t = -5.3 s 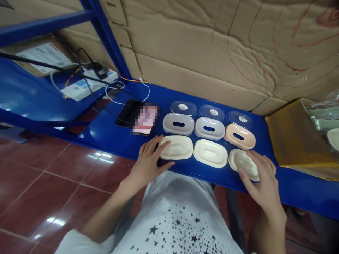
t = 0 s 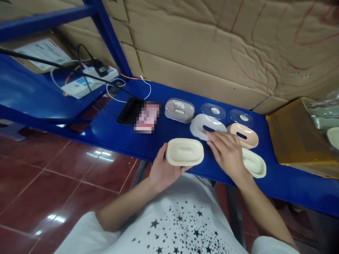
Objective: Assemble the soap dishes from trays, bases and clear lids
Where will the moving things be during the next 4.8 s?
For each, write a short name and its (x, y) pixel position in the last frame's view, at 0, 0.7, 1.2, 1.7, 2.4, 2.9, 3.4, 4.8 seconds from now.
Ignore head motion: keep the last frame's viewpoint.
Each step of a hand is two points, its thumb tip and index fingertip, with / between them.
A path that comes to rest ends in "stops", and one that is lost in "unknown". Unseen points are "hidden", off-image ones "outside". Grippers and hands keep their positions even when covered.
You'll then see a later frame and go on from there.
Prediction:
cream soap dish base: (185, 152) (192, 158) (190, 155) (188, 158) (191, 161) (191, 160) (195, 152) (210, 124)
cream soap dish base: (253, 164) (253, 164) (253, 164) (253, 164) (253, 164) (253, 164) (253, 164) (200, 164)
pale lavender slotted tray: (207, 128) (193, 158) (190, 155) (188, 160) (191, 163) (190, 161) (194, 153) (210, 123)
clear lid with sticker: (213, 111) (211, 112) (211, 124) (189, 158) (192, 161) (191, 160) (195, 151) (211, 120)
left hand: (169, 143)/(185, 140) (174, 151)/(190, 152) (172, 151)/(187, 151) (173, 151)/(191, 150) (177, 156)/(194, 152) (174, 152)/(197, 154) (176, 148)/(194, 147) (188, 154)/(199, 154)
right hand: (210, 144)/(205, 135) (209, 123)/(209, 106) (211, 142)/(211, 114) (192, 177)/(189, 151) (195, 181)/(192, 154) (195, 179)/(192, 151) (200, 164)/(198, 139) (211, 173)/(206, 160)

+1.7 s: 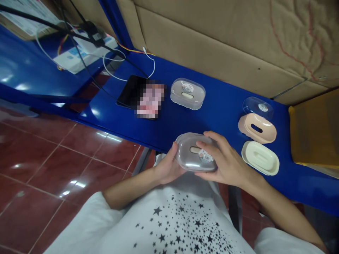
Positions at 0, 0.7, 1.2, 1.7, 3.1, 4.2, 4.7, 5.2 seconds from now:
cream soap dish base: (195, 151) (199, 155) (199, 153) (203, 144) (223, 113) stops
cream soap dish base: (260, 158) (260, 158) (260, 158) (260, 158) (208, 157) (203, 149) stops
pale lavender slotted tray: (195, 153) (197, 157) (195, 155) (200, 145) (225, 113) stops
peach slotted tray: (257, 128) (257, 128) (257, 128) (257, 128) (257, 128) (203, 149) stops
clear lid with sticker: (197, 151) (199, 155) (196, 153) (202, 143) (227, 109) stops
clear lid with sticker: (258, 108) (258, 108) (258, 108) (258, 108) (258, 108) (258, 108) (254, 119) hidden
left hand: (178, 141)/(198, 141) (183, 147)/(201, 143) (180, 143)/(204, 146) (182, 139)/(202, 138) (194, 146)/(207, 147) (184, 142)/(195, 136) (185, 141)/(194, 140) (183, 138)/(199, 138)
right hand: (197, 170)/(197, 143) (200, 174)/(200, 147) (200, 172)/(201, 144) (206, 157)/(208, 130) (219, 168)/(216, 155) (245, 134)/(245, 118) (246, 126)/(253, 110) unknown

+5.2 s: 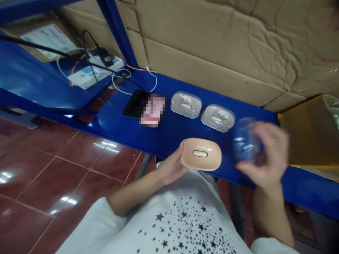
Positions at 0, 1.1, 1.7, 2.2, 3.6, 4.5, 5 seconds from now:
cream soap dish base: (186, 107) (186, 107) (186, 107) hidden hidden (174, 139) (176, 144)
cream soap dish base: (200, 154) (214, 157) hidden hidden (254, 136) stops
grey slotted tray: (186, 106) (186, 106) (186, 106) (180, 111) (172, 136) (179, 123) (182, 117)
peach slotted tray: (200, 154) (213, 157) (258, 136) stops
clear lid with sticker: (186, 102) (186, 102) (186, 102) (179, 104) (189, 98) stops
clear lid with sticker: hidden (214, 154) (261, 132) stops
left hand: (183, 144)/(197, 144) (190, 152)/(203, 147) (190, 154)/(201, 151) (164, 131)/(176, 127) (160, 132)/(176, 128) (169, 144)/(168, 133) (167, 150)/(164, 138)

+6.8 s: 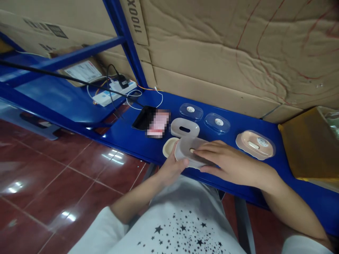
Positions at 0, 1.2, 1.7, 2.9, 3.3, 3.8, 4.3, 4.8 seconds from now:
cream soap dish base: (193, 152) (216, 170) (216, 169) hidden hidden (211, 167) stops
cream soap dish base: (254, 146) (254, 146) (254, 146) (205, 165) (198, 164) (209, 187) (215, 185) (216, 175)
pale lavender slotted tray: (192, 152) (211, 138) stops
peach slotted tray: (255, 146) (255, 146) (255, 146) (205, 164) (197, 164) (226, 171) (245, 151) (245, 151)
clear lid with sticker: (257, 143) (257, 143) (257, 143) (248, 133) stops
left hand: (188, 159)/(188, 139) (205, 179)/(214, 161) (207, 180)/(217, 171) (202, 191)/(193, 146) (198, 192)/(189, 144) (205, 211)/(203, 155) (211, 204)/(209, 162) (210, 204)/(201, 159)
right hand: (201, 172)/(189, 158) (220, 143)/(214, 137) (225, 165)/(221, 148) (246, 137)/(251, 123) (203, 191)/(198, 166) (238, 188)/(236, 172) (243, 161)/(241, 152) (214, 197)/(213, 171)

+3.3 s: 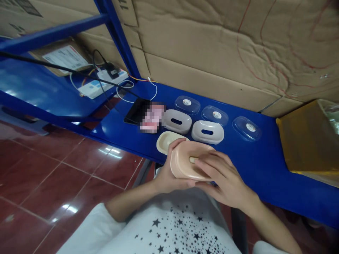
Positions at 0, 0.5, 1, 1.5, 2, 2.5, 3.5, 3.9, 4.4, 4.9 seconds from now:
cream soap dish base: (168, 143) (168, 143) (168, 143) (168, 143) (176, 146) (172, 151) (159, 148) (164, 149) (168, 140) (171, 142)
cream soap dish base: (193, 161) (204, 185) (210, 183) (211, 172) (249, 179) (236, 176) stops
grey slotted tray: (176, 121) (176, 121) (176, 121) (176, 121) (176, 121) (176, 121) (174, 118) (163, 139) (166, 138) (169, 140)
peach slotted tray: (192, 161) (222, 168) (242, 146) stops
left hand: (192, 189)/(184, 140) (199, 208)/(199, 151) (206, 201)/(205, 158) (204, 201)/(197, 155) (172, 158)/(176, 147) (165, 163)/(165, 160) (158, 153)/(158, 141) (165, 151)/(168, 144) (161, 145)/(169, 142) (164, 144)/(170, 142)
right hand: (198, 187)/(193, 163) (234, 184)/(233, 169) (239, 156)/(238, 147) (209, 193)/(208, 167) (250, 191)/(251, 178) (214, 179)/(209, 166) (177, 128)/(175, 122) (172, 150)/(167, 146) (175, 153)/(169, 146) (175, 137)/(171, 132)

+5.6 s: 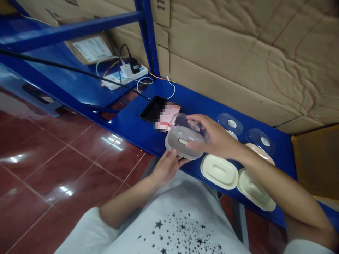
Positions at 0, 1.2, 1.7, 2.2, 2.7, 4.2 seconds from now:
cream soap dish base: (184, 143) hidden hidden (197, 116) stops
cream soap dish base: (219, 171) (219, 171) (219, 171) (215, 168) (216, 165) (198, 156)
grey slotted tray: (184, 143) (182, 143) (194, 115) (197, 115) stops
pale lavender slotted tray: (232, 135) (232, 135) (232, 135) (232, 135) (232, 135) (196, 155)
clear lid with sticker: (191, 129) (183, 139) (194, 111) (198, 112) stops
left hand: (176, 147)/(180, 138) (173, 152)/(182, 140) (184, 156)/(189, 148) (184, 157)/(190, 155) (186, 161)/(191, 149) (181, 151)/(191, 147)
right hand: (187, 141)/(186, 118) (186, 156)/(181, 130) (193, 125)/(193, 104) (209, 176)/(214, 174) (206, 180)/(202, 182) (216, 149)/(212, 135)

